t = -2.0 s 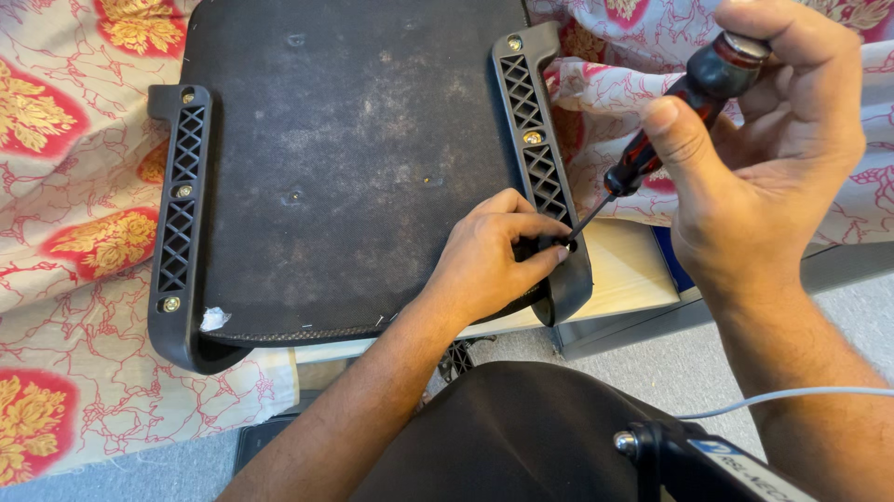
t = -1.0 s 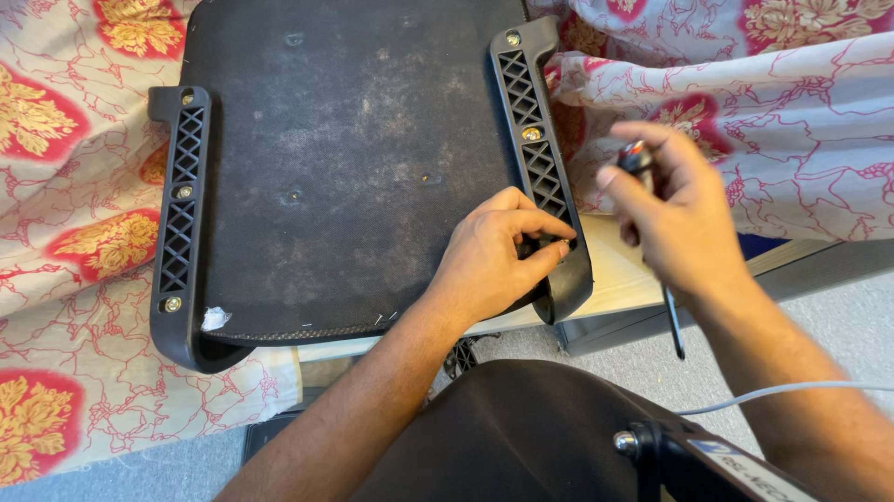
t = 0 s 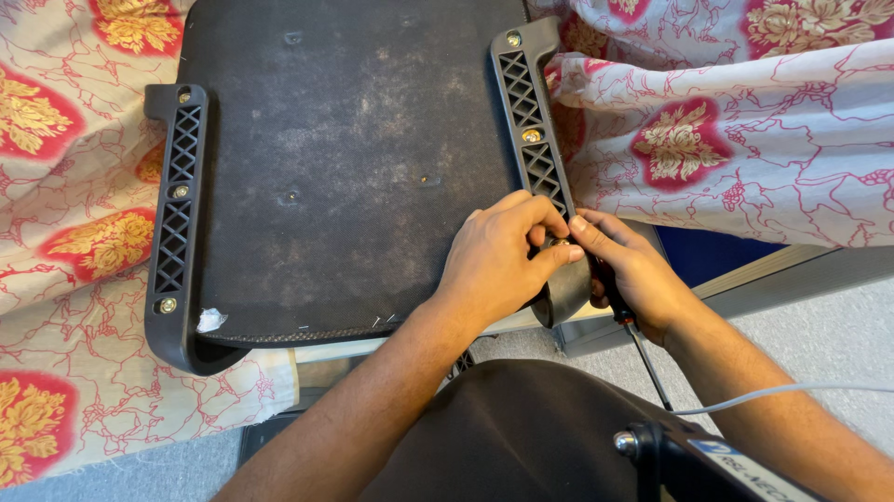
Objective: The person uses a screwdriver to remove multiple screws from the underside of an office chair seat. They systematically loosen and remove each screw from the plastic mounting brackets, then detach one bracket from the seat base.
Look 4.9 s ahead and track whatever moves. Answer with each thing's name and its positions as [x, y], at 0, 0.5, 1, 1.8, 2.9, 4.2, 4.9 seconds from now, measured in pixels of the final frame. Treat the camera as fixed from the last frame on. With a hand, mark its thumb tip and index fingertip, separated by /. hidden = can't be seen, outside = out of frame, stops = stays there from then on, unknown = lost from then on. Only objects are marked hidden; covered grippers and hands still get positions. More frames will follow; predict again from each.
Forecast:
left hand: [573, 254]/[554, 239] [575, 259]/[566, 239] [573, 256]/[551, 240] [581, 249]/[553, 236] [581, 240]/[562, 226] [584, 242]/[580, 226] [578, 245]/[572, 216]
right hand: [579, 221]/[561, 219] [582, 221]/[560, 227] [584, 216]/[562, 228] [585, 209]/[562, 226] [588, 201]/[568, 227] [592, 200]/[571, 225] [593, 196]/[569, 220]

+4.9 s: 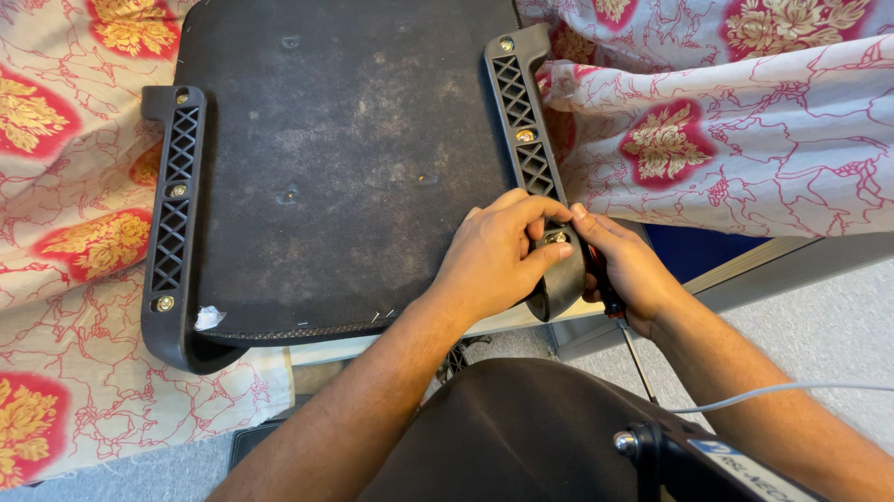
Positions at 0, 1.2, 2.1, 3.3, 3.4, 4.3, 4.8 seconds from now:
black and red screwdriver: [610, 296] [650, 86] [595, 19] [615, 33] [610, 21] [620, 5] [612, 15]
brass screw: [559, 237] hidden hidden [504, 149] [504, 148] hidden hidden
brass screw: [525, 135] [525, 135] [551, 111] [555, 106] [555, 107] [547, 112] [543, 116]
left hand: [567, 252]/[560, 225] [506, 140]/[491, 100] [536, 148]/[528, 113] [531, 145]/[529, 115] [531, 143]/[529, 112] stops
right hand: [580, 207]/[558, 232] outside/[662, 9] outside outside outside outside outside

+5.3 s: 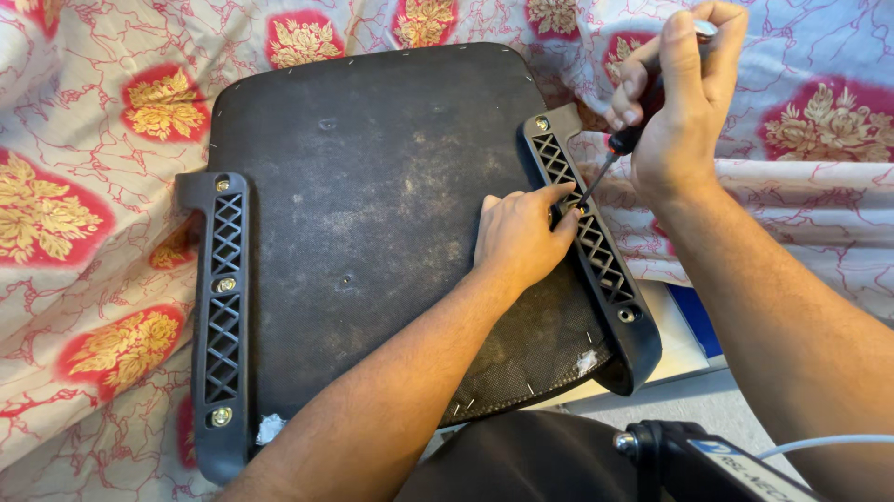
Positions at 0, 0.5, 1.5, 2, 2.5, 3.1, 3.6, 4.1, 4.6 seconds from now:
black and red screwdriver: [641, 119] [651, 89] [640, 100] [634, 110] [638, 119] [613, 101] [616, 101] [624, 95] [625, 85]
brass screw: hidden hidden [541, 184] hidden hidden [551, 153] stops
brass screw: [577, 209] [621, 182] [586, 194] stops
left hand: [578, 213]/[571, 188] [592, 199]/[588, 173] [576, 190]/[579, 164] [599, 169]/[590, 157] [600, 174]/[580, 164] [599, 168]/[572, 159] [596, 171]/[571, 163] [599, 165]/[577, 158] [600, 165]/[583, 160]
right hand: [689, 24]/[674, 44] [678, 16]/[672, 5] outside/[652, 54] outside/[657, 45] outside/[651, 89] [629, 62]/outside [629, 67]/[662, 1] [617, 57]/outside [604, 63]/outside

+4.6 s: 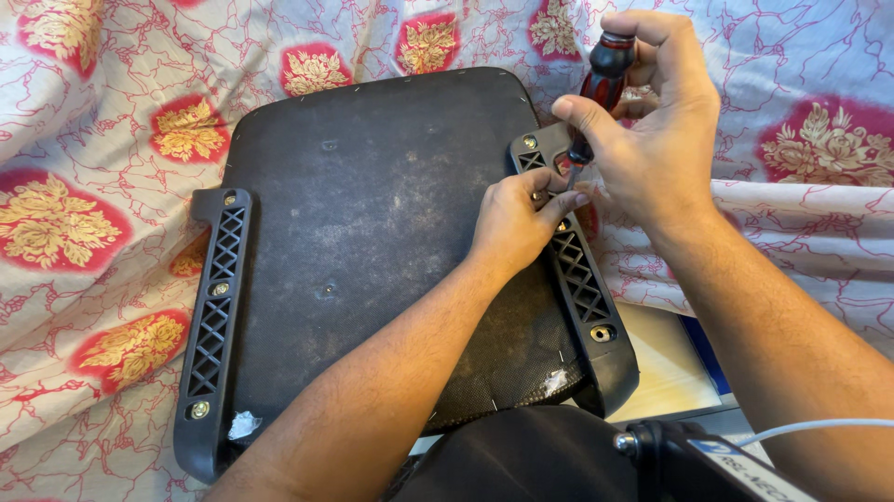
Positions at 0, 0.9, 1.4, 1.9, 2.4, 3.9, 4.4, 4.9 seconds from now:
black and red screwdriver: [590, 123] [591, 129] [588, 130] [584, 131] [581, 126] [593, 132] [565, 135] [576, 113]
brass screw: [536, 197] hidden hidden hidden hidden [520, 209] [514, 214] [511, 210]
left hand: [584, 199]/[569, 195] [544, 171]/[561, 174] [536, 177]/[554, 172] [539, 178]/[555, 173] [543, 180]/[556, 177] [546, 192]/[558, 190] [540, 196]/[549, 192] [535, 189]/[546, 183]
right hand: [568, 104]/[614, 34] [591, 103]/[642, 28] [603, 97]/[617, 28] [572, 97]/[602, 23] [560, 94]/[594, 21] [596, 77]/[597, 29] [551, 109]/[569, 42] [585, 62]/[604, 22]

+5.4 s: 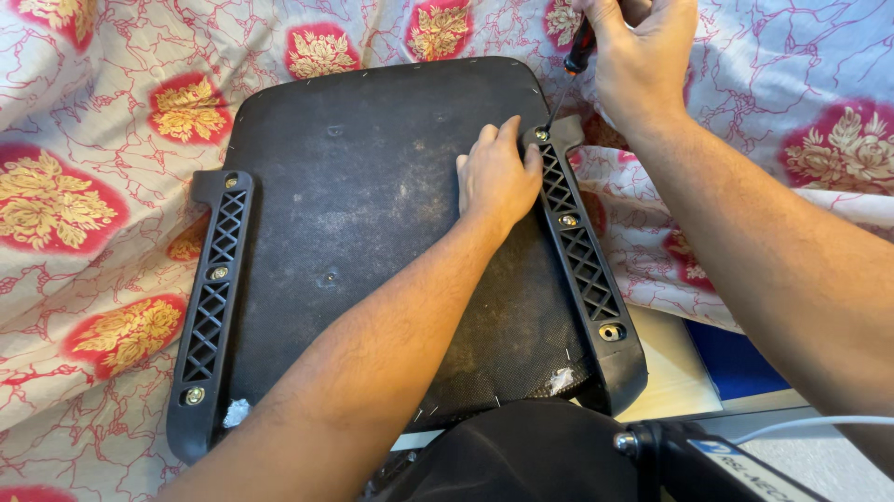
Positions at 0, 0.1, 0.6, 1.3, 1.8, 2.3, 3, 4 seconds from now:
left hand: [534, 147]/[515, 117] [534, 150]/[519, 126] [535, 148]/[524, 127] [535, 153]/[523, 130] [538, 153]/[526, 130] [540, 151]/[527, 129] [539, 149]/[526, 123] [555, 115]/[544, 109]
right hand: outside/[597, 3] outside outside/[598, 0] outside outside/[587, 16] outside/[584, 17] outside/[576, 9] outside/[570, 6]

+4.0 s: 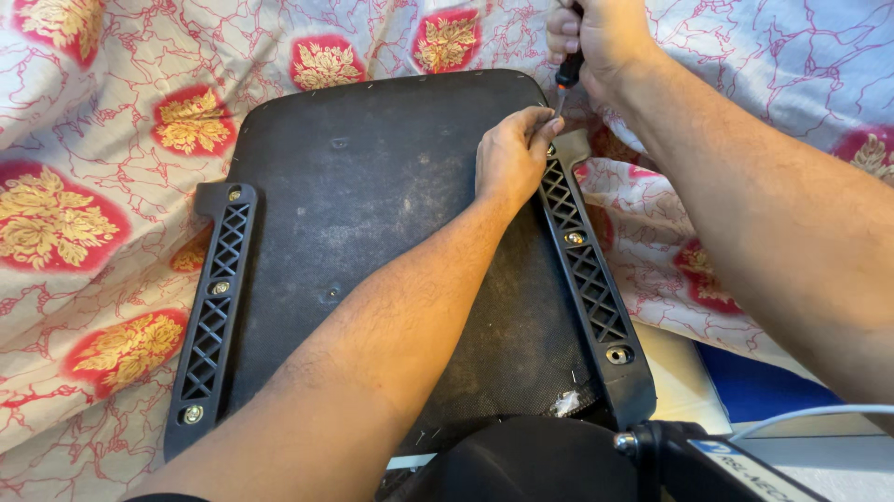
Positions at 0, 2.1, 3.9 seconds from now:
right hand: outside/[575, 11] outside/[594, 10] outside/[602, 27]

